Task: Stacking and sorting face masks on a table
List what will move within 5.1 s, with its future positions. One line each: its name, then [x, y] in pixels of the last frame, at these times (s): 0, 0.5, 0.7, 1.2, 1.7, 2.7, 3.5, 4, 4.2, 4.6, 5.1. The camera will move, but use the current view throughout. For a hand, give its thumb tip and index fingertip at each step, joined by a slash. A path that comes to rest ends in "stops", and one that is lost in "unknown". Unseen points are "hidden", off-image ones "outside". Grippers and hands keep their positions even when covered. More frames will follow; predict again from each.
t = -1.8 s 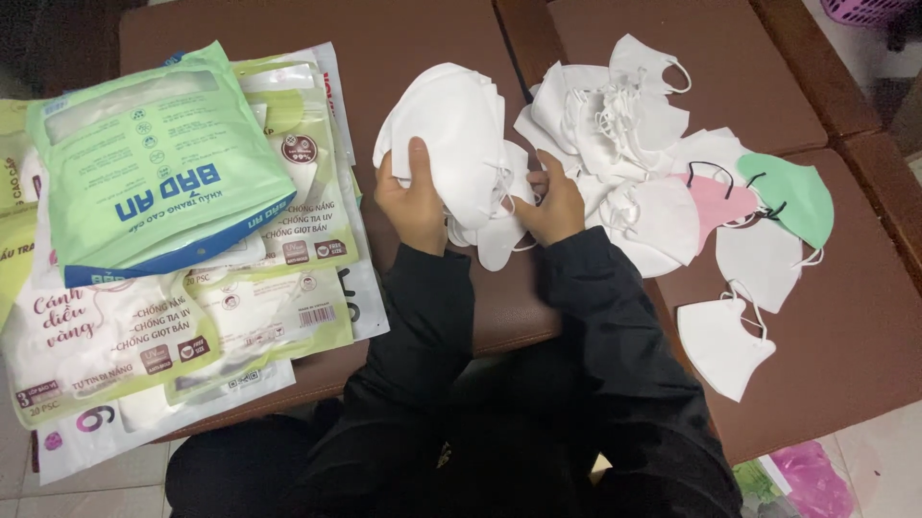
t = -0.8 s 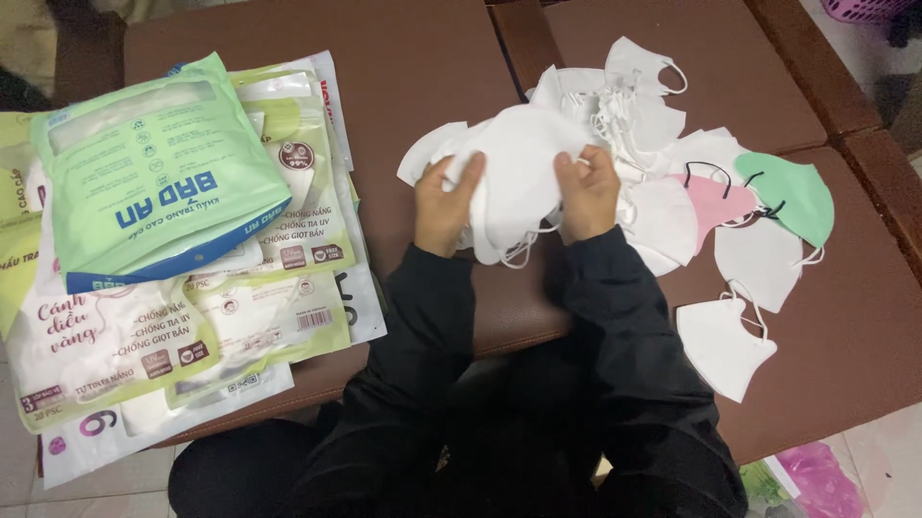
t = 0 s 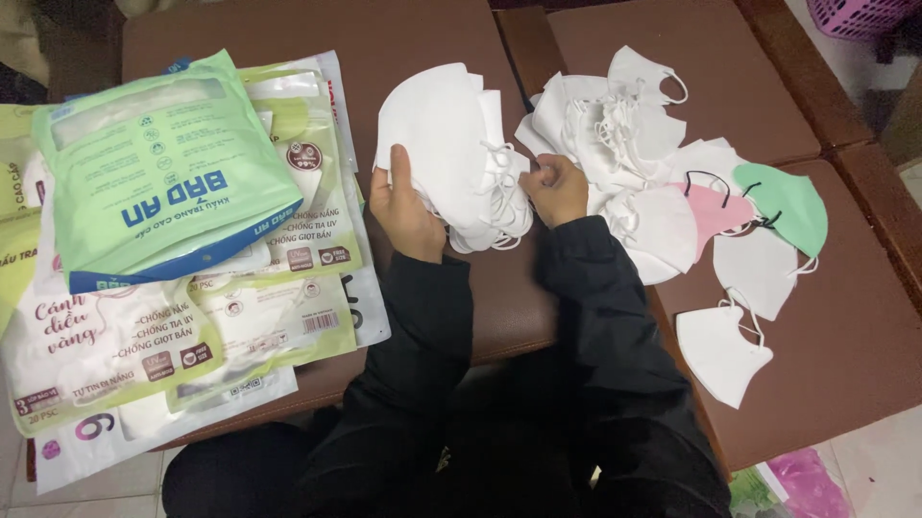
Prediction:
stack of white face masks: [442, 144] [437, 147] [457, 159] [457, 156] [425, 146] [445, 160] [458, 168] [468, 167] [463, 171] [466, 167] [468, 176]
white face mask: hidden [531, 164] [588, 136] [460, 152] hidden hidden hidden hidden hidden hidden hidden
white face mask: hidden hidden hidden hidden [528, 154] [442, 155] hidden hidden hidden hidden hidden
white face mask: hidden hidden hidden hidden hidden hidden [564, 147] [468, 155] hidden hidden hidden
white face mask: hidden hidden hidden hidden hidden hidden hidden hidden hidden [520, 211] [591, 118]
left hand: [395, 143]/[399, 139] [400, 145]/[404, 143] [418, 150]/[420, 146] [427, 143]/[422, 141] [395, 144]/[386, 138] [419, 159]/[422, 139] [434, 145]/[441, 147] [457, 151]/[444, 149] [444, 154]/[434, 146] [446, 154]/[435, 146] [447, 160]/[437, 155]
right hand: [525, 177]/[539, 162] [563, 157]/[562, 150] [636, 153]/[637, 148] [551, 159]/[560, 151] [561, 143]/[568, 139] [508, 190]/[522, 168] [585, 154]/[595, 155] [526, 175]/[527, 180] [510, 199]/[524, 180] [527, 198]/[528, 186] [619, 139]/[620, 141]

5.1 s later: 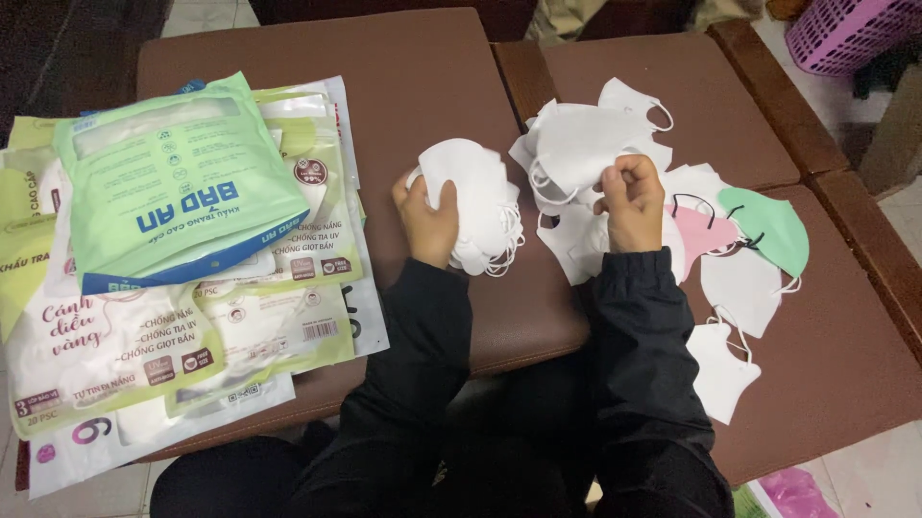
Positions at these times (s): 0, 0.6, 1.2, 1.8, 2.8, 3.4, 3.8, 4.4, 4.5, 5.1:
stack of white face masks: [467, 199] [479, 191] [468, 200] [475, 203] [461, 176] [437, 169] [440, 169] [447, 165] [454, 166] [465, 170]
white face mask: [583, 147] [490, 174] [480, 190] [525, 151] [457, 167] hidden hidden hidden hidden hidden
left hand: [447, 183]/[438, 179] [446, 174]/[448, 156] [480, 179]/[455, 154] [466, 169]/[471, 158] [444, 180]/[457, 161] [418, 176]/[421, 157] [424, 175]/[427, 156] [433, 177]/[435, 157] [436, 177]/[439, 156] [451, 178]/[454, 156]
right hand: [610, 167]/[611, 168] [530, 201]/[531, 195] [517, 210]/[525, 207] [556, 187]/[562, 185] [522, 199]/[541, 182] [500, 199]/[499, 195] [543, 191]/[560, 179] [516, 213]/[535, 184] [518, 212]/[528, 190] [548, 206]/[570, 177]

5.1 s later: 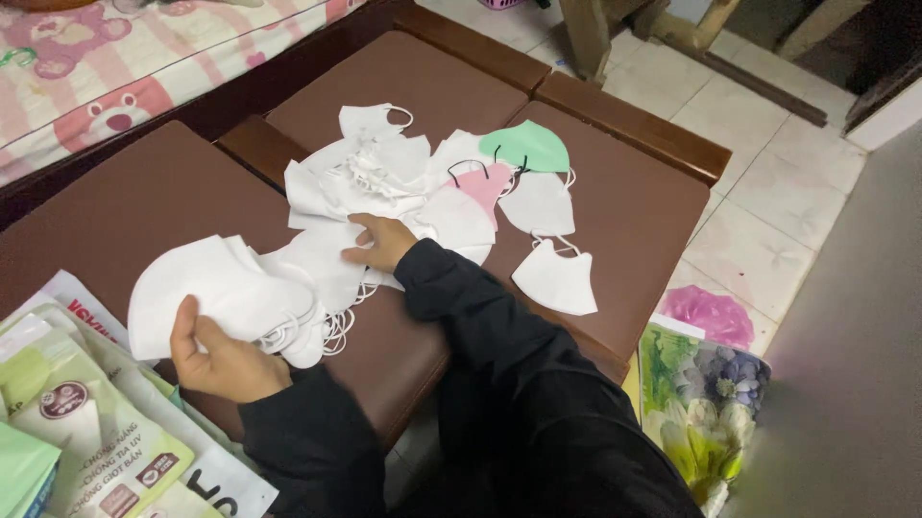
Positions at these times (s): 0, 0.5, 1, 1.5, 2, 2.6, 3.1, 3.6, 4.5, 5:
stack of white face masks: [216, 295] [239, 305] [282, 278] [224, 300] [194, 311] [295, 279] [245, 290] [217, 300] [245, 295] [216, 296]
white face mask: [320, 262] [329, 222] [277, 271] [216, 298] hidden hidden hidden hidden hidden hidden
white face mask: hidden hidden hidden [309, 266] [310, 221] [291, 266] [249, 289] hidden hidden hidden
left hand: [207, 311]/[194, 292] [233, 317]/[221, 298] [268, 290]/[275, 289] [222, 320]/[210, 303] [195, 333]/[170, 321] [290, 295]/[296, 292] [221, 307]/[136, 336] [204, 332]/[188, 317] [228, 311]/[234, 331] [209, 324]/[163, 319]
right hand: [346, 254]/[350, 217] [349, 224]/[357, 205] [311, 260]/[314, 254] [313, 307]/[299, 294] [325, 237]/[329, 239] [289, 322]/[287, 301] [295, 327]/[294, 293] [317, 290]/[314, 282] [307, 278]/[301, 259] [299, 332]/[305, 299]

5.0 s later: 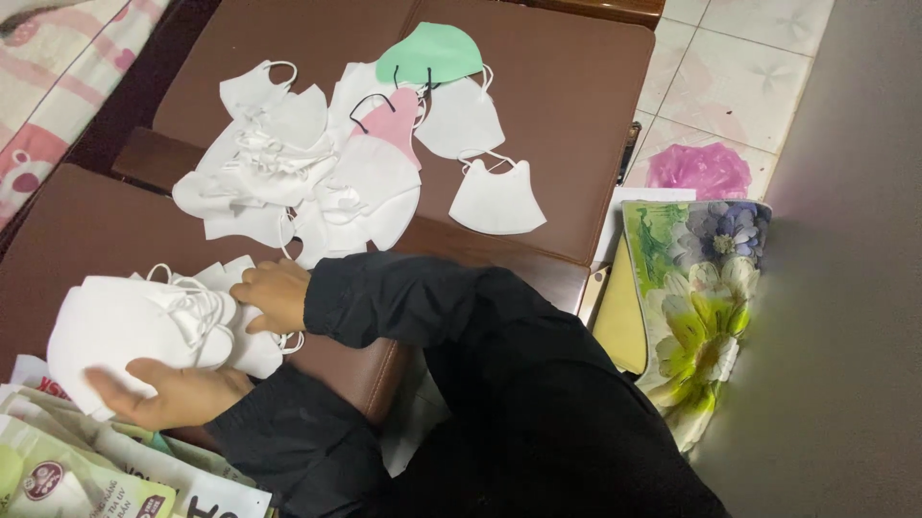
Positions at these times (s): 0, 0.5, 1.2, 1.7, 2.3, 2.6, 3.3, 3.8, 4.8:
stack of white face masks: [132, 334] [116, 352] [102, 370] [87, 381] [171, 344] [129, 355] [121, 359] [146, 359] [128, 346]
white face mask: [238, 295] [168, 236] [105, 362] hidden hidden hidden hidden hidden hidden
white face mask: hidden hidden hidden [247, 300] [179, 314] [126, 353] hidden hidden hidden
white face mask: hidden hidden hidden hidden hidden hidden [193, 218] [189, 294] [125, 338]
left hand: [137, 362]/[87, 374] [120, 381]/[94, 382] [71, 397]/[77, 400] [63, 411]/[72, 403] [171, 319]/[159, 313] [125, 368]/[40, 452] [123, 386]/[110, 366] [97, 376]/[146, 333] [107, 377]/[112, 367]
right hand: [249, 333]/[244, 300] [216, 218]/[217, 211] [223, 307]/[206, 281] [252, 300]/[248, 290] [201, 291]/[193, 284] [247, 309]/[225, 286] [233, 207]/[233, 199] [211, 280]/[201, 262] [249, 309]/[243, 295]

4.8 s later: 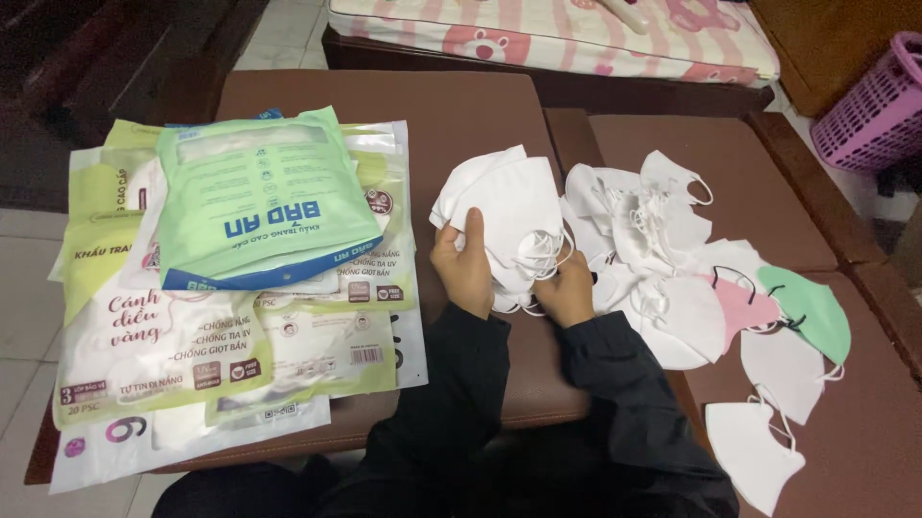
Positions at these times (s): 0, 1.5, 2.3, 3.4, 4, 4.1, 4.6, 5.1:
stack of white face masks: [501, 213] [456, 223] [459, 214] [494, 242] [494, 211] stops
bunch of white face masks: hidden hidden hidden [584, 232] [609, 248] [609, 248] [620, 211] [619, 246]
left hand: [478, 212]/[474, 207] [442, 216]/[446, 224] [437, 217]/[439, 213] [497, 229]/[509, 243] [462, 218]/[471, 205] [458, 219]/[468, 205] [453, 218]/[461, 204] [472, 219]/[470, 204]
right hand: [528, 267]/[535, 257] [516, 263]/[522, 240] [502, 258]/[512, 238] [607, 247]/[609, 257] [488, 307]/[512, 250] [499, 289]/[507, 250] [617, 244]/[636, 214] [678, 269]/[665, 242]

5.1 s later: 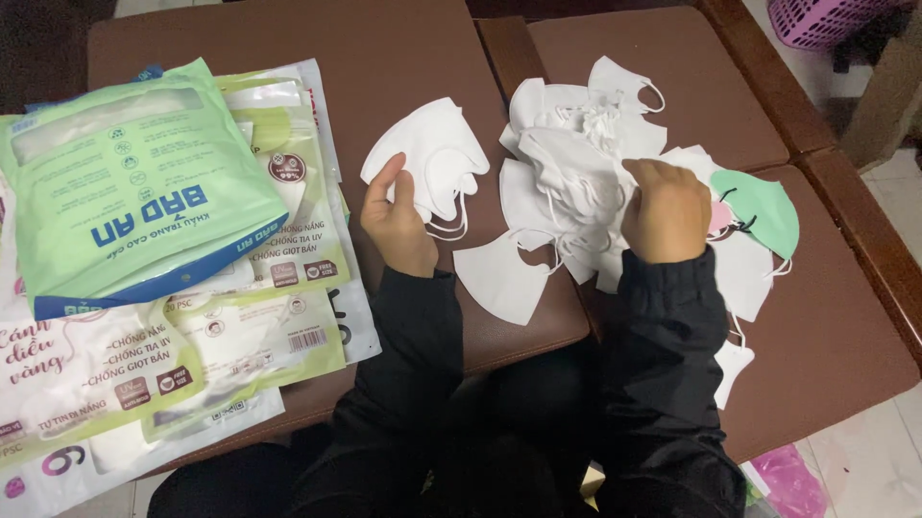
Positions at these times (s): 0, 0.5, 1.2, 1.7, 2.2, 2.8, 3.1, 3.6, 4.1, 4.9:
stack of white face masks: [426, 155] [431, 164] [471, 175] [464, 172] [470, 178] [475, 181] [475, 179] [473, 181] [467, 174] [472, 180]
white face mask: [501, 276] [493, 285] [477, 166] [464, 167] hidden hidden hidden hidden hidden hidden
white face mask: hidden hidden hidden [566, 165] [476, 174] [475, 178] [475, 176] [473, 178] [467, 169] hidden
white face mask: hidden hidden hidden hidden hidden [560, 173] [558, 175] [559, 175] [574, 154] [475, 177]
left hand: [403, 176]/[398, 158] [411, 176]/[411, 158] [455, 181]/[453, 168] [448, 184]/[454, 166] [452, 184]/[439, 152] [452, 189]/[466, 176] [451, 187]/[465, 174] [449, 187]/[463, 174] [465, 177]/[459, 165] [451, 187]/[457, 164]
right hand: [637, 196]/[622, 167] [477, 280]/[473, 253] [562, 162]/[577, 157] [595, 163]/[601, 162] [500, 207]/[506, 192] [541, 212]/[556, 198] [561, 200]/[580, 170] [567, 201]/[588, 170] [577, 165]/[594, 152] [553, 204]/[560, 179]

